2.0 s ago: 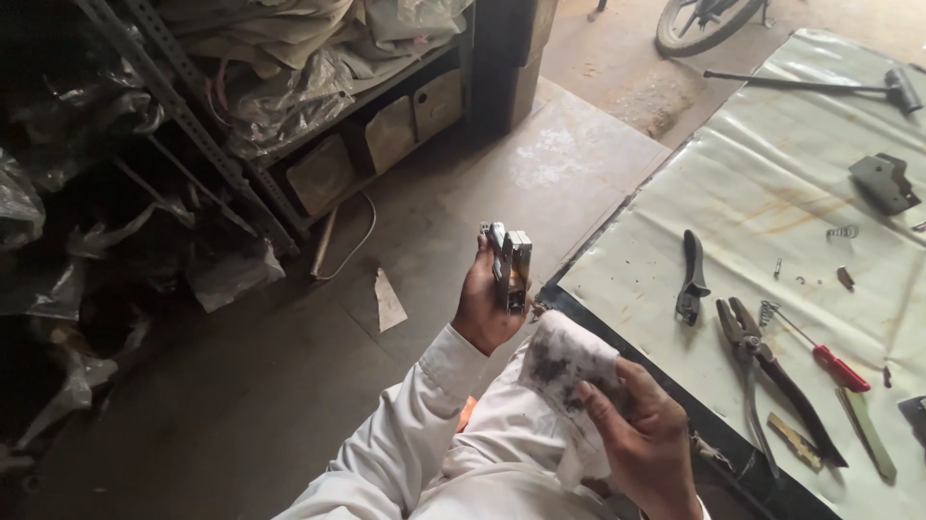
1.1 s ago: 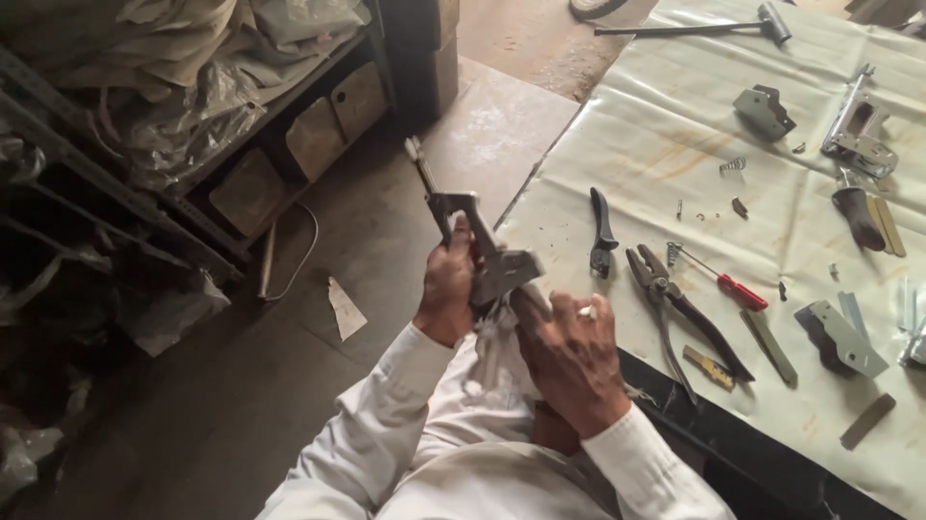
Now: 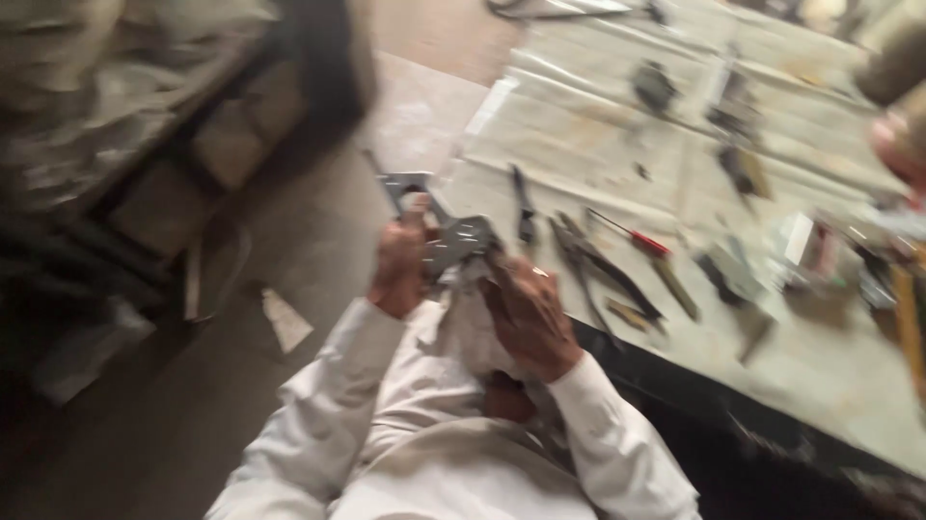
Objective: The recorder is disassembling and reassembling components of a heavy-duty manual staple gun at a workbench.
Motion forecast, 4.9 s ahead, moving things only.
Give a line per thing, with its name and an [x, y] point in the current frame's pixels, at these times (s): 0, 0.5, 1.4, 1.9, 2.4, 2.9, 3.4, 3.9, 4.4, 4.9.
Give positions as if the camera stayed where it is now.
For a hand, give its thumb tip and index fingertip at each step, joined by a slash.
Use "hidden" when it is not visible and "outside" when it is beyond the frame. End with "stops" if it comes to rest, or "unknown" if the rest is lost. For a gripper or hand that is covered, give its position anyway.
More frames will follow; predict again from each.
silver staple gun body: [437, 228] [466, 241] [465, 239] [466, 236] [454, 232] [461, 236] [456, 217] [439, 231] stops
stained white rag: [470, 315] [513, 315] [514, 314] [504, 326] [489, 321] [494, 321] [493, 300] [482, 308] [469, 309] [464, 307]
red-handled screwdriver: [641, 238] [641, 238] [564, 299] [538, 296] [520, 289] [514, 286] hidden hidden hidden hidden
left hand: [420, 199]/[432, 228] [460, 238]/[462, 247] [469, 235]/[477, 245] [469, 228]/[469, 236] [456, 225]/[453, 234] [461, 229]/[464, 235] [457, 216]/[457, 224] [441, 227]/[439, 234] stops
right hand: [490, 284]/[487, 249] [571, 272]/[578, 250] [571, 315]/[570, 294] [551, 311]/[547, 287] [527, 302]/[524, 282] [522, 303]/[519, 284] [509, 293]/[507, 264] [486, 293]/[486, 271] [474, 297]/[481, 287] [476, 317]/[491, 288]

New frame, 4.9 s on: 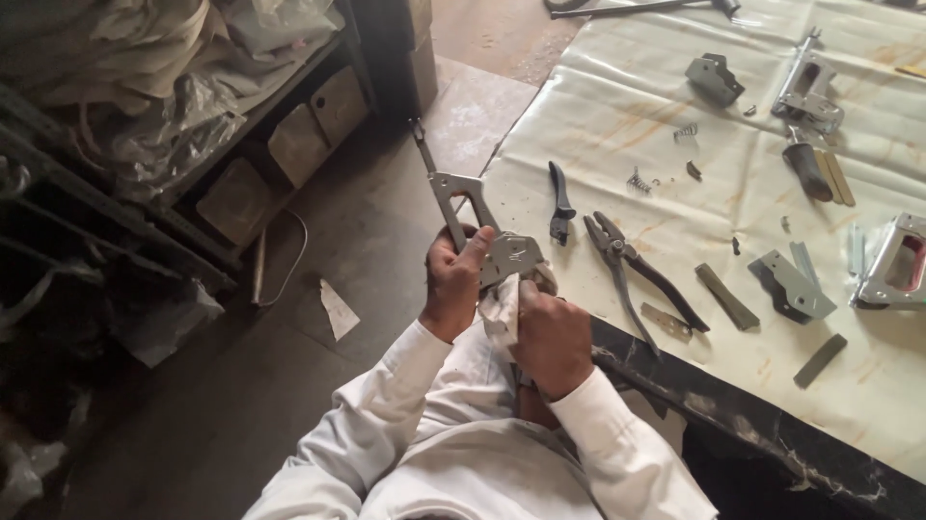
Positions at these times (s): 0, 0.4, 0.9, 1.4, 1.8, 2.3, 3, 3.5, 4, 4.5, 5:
silver staple gun body: [482, 234] [473, 221] [483, 225] [487, 216] [478, 228] [475, 231] [469, 223] [452, 218] [447, 201] [466, 206] [491, 193]
stained white rag: [502, 311] [516, 304] [507, 297] [506, 296] [502, 301] [518, 301] [527, 305] [508, 288] [493, 266] stops
red-handled screwdriver: hidden hidden hidden hidden hidden [558, 290] [575, 308] [580, 310] [585, 312] stops
left hand: [483, 235]/[482, 242] [469, 218]/[479, 229] [476, 216]/[487, 225] [488, 211]/[496, 225] [480, 219]/[491, 233] [463, 218]/[478, 224] [450, 213]/[474, 215] [436, 210]/[457, 218] [439, 197]/[462, 208] [450, 203]/[477, 206] [475, 195]/[502, 203]
right hand: [513, 321]/[530, 294] [538, 302]/[546, 310] [517, 308]/[523, 300] [519, 303]/[522, 300] [514, 311]/[518, 310] [557, 297]/[551, 284] [577, 318]/[578, 294] [552, 319]/[547, 281] [532, 310]/[528, 284] [596, 247]/[605, 237] [763, 246]/[772, 239]

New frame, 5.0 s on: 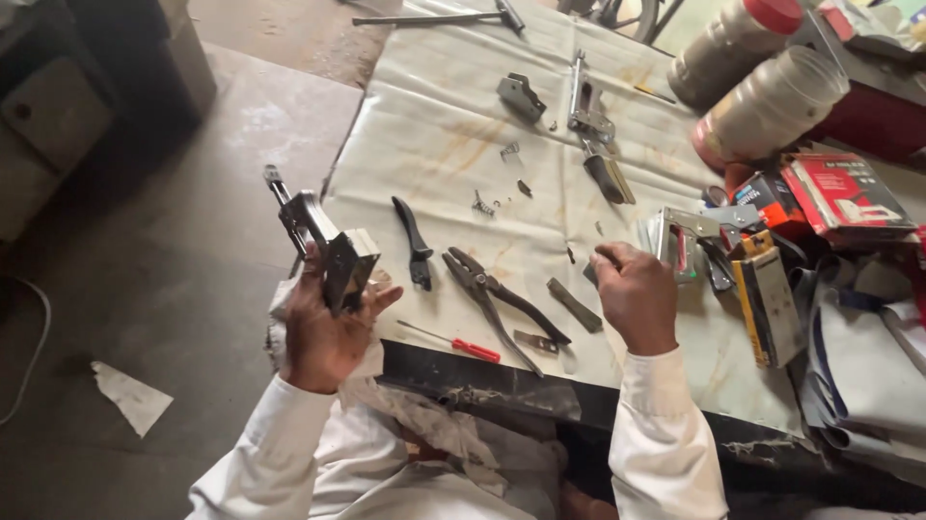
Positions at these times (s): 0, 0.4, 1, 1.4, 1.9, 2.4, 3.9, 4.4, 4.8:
silver staple gun body: [330, 248] [318, 250] [318, 257] [334, 260] [402, 302] [420, 290] [420, 290] [415, 299] [389, 273]
long flat metal strip: [574, 305] [574, 305] [559, 306] [571, 312] [586, 310] [506, 348] [492, 352] [533, 332] [574, 330]
left hand: [307, 250]/[345, 254] [294, 249]/[343, 270] [294, 254]/[341, 269] [313, 251]/[357, 258] [399, 287]/[379, 272] [479, 331]/[489, 299] [476, 330]/[475, 292] [405, 290]/[380, 276] [376, 262]/[376, 257]
right hand: [596, 254]/[600, 245] [589, 318]/[596, 301] [572, 326]/[582, 317] [576, 330]/[582, 326] [593, 330]/[598, 326] [531, 363]/[521, 362] [525, 371]/[506, 371] [555, 368]/[549, 363] [590, 366]/[586, 364]

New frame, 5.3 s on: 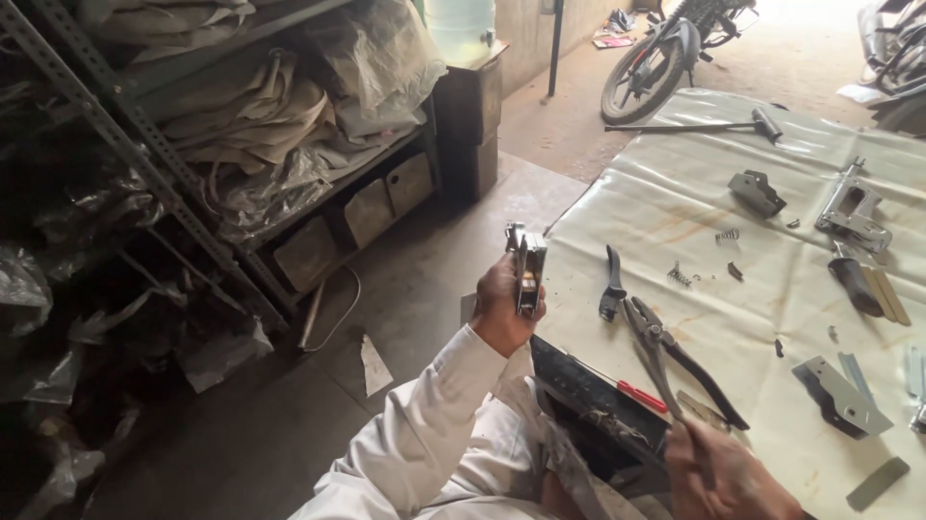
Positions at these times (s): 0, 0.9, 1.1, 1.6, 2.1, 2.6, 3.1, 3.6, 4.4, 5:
silver staple gun body: [528, 267] [518, 266] [513, 267] [520, 272] [522, 278] [528, 280] [533, 279] [531, 281] [533, 280] [555, 301]
long flat metal strip: [695, 382] [555, 321] [544, 321] [533, 311] [531, 312] [529, 312] hidden hidden hidden hidden
left hand: [521, 252]/[530, 260] [500, 253]/[517, 255] [499, 259]/[514, 257] [534, 277]/[531, 271] [525, 274]/[536, 275] [519, 270]/[536, 277] [506, 256]/[534, 271] [512, 265]/[536, 273] [512, 261]/[538, 270] [577, 331]/[572, 296]

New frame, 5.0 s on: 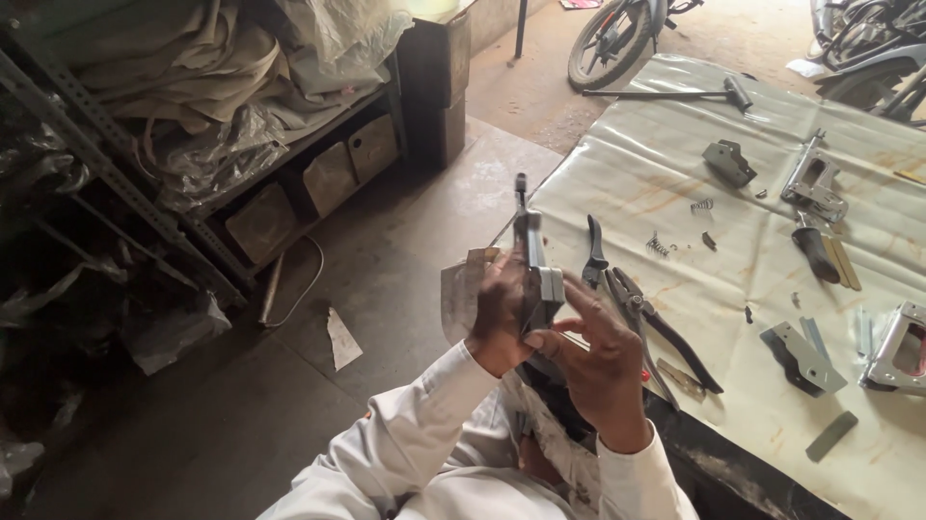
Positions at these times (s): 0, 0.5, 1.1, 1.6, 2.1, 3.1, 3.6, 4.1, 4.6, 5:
silver staple gun body: [537, 277] [528, 277] [583, 266] [612, 266] [580, 258] [602, 276] [602, 278] [598, 281] [596, 282] [588, 283]
large dark-handled pliers: [647, 315] [647, 315] [647, 315] [647, 315] [647, 315] [746, 301] [707, 280] [702, 278] [694, 270] [712, 259]
left hand: [557, 306]/[552, 271] [526, 271]/[532, 270] [552, 287]/[549, 284] [612, 299]/[625, 275] [591, 280]/[606, 258] [631, 287]/[632, 262] [631, 287]/[631, 267] [624, 286]/[625, 268] [623, 289]/[625, 270] [614, 290]/[617, 272]
right hand: [532, 335]/[557, 284] [520, 347]/[540, 297] [617, 290]/[630, 270] [644, 281]/[669, 257] [654, 286]/[679, 252] [729, 321]/[766, 283] [713, 286]/[735, 241] [733, 268]/[751, 219] [720, 266]/[734, 215] [709, 275]/[717, 232]

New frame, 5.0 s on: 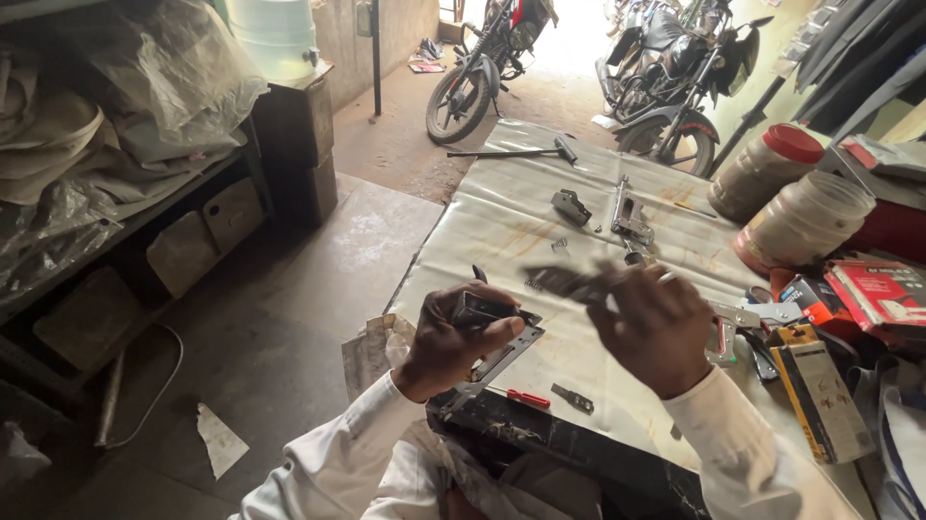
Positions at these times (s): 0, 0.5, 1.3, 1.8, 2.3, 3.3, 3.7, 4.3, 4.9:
silver staple gun body: [493, 324] [495, 331] [498, 332] [499, 336] [534, 343] [539, 324] [522, 334] stops
large dark-handled pliers: [590, 289] [564, 310] [582, 304] [578, 319] [600, 366] [604, 368] [600, 375] [618, 322] [606, 326]
left hand: [517, 327]/[516, 310] [521, 333]/[519, 314] [521, 333]/[519, 318] [522, 340]/[520, 321] [553, 376]/[541, 342] [553, 353]/[559, 324] [545, 335]/[543, 321] [541, 337]/[541, 327] [542, 343]/[541, 326]
right hand: [589, 302]/[590, 266] [584, 309]/[582, 265] [584, 315]/[587, 271] [590, 322]/[593, 278] [600, 377]/[614, 358] [606, 377]/[625, 360] [605, 400]/[621, 383] [624, 353]/[650, 322] [619, 347]/[647, 322]

